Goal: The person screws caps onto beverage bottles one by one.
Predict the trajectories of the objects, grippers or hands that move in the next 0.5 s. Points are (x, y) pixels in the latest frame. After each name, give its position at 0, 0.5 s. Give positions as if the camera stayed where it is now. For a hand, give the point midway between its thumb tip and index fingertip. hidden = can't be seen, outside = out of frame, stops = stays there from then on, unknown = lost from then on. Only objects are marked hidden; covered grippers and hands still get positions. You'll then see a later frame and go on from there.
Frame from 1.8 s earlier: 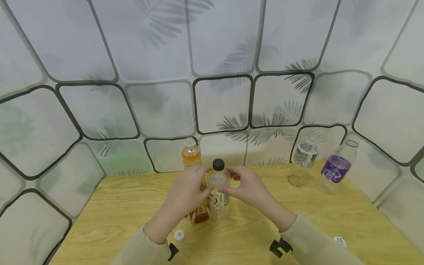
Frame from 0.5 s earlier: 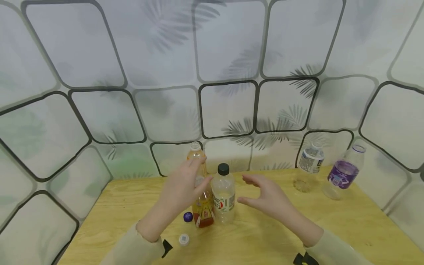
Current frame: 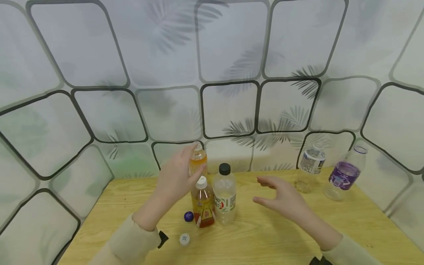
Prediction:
left hand: (202, 154) (189, 147)
right hand: (254, 188) (274, 189)

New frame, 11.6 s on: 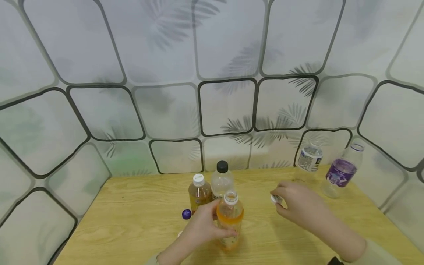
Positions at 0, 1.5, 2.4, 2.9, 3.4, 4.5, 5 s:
white bottle cap with green print: (276, 198) (232, 194) stops
right hand: (273, 203) (232, 192) (229, 197) (227, 196) (229, 190) (227, 193) (227, 194)

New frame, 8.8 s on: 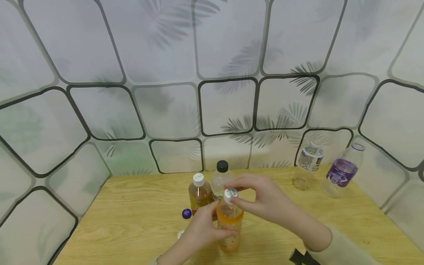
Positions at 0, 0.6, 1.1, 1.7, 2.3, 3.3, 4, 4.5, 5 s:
right hand: (226, 193) (227, 189) (228, 193) (227, 195) (226, 195) (232, 202) (229, 200) stops

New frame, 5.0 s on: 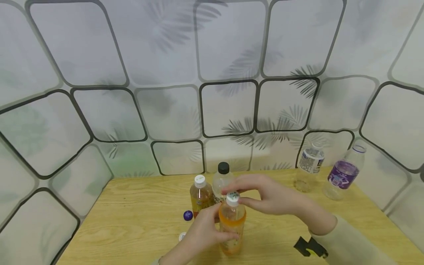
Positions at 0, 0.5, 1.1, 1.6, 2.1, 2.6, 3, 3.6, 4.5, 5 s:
bottle of orange drink: (232, 225) (232, 225) (232, 225) (232, 224) (233, 224) (232, 224) (233, 225) (234, 224) (251, 209) (252, 200)
white bottle cap with green print: (233, 197) (232, 198) (233, 197) (233, 198) (234, 198) (233, 197) (233, 197) (234, 196) (255, 182) (256, 174)
right hand: (229, 197) (230, 199) (229, 200) (231, 202) (237, 219) (237, 223) (233, 222) (236, 223) (254, 207) (255, 197)

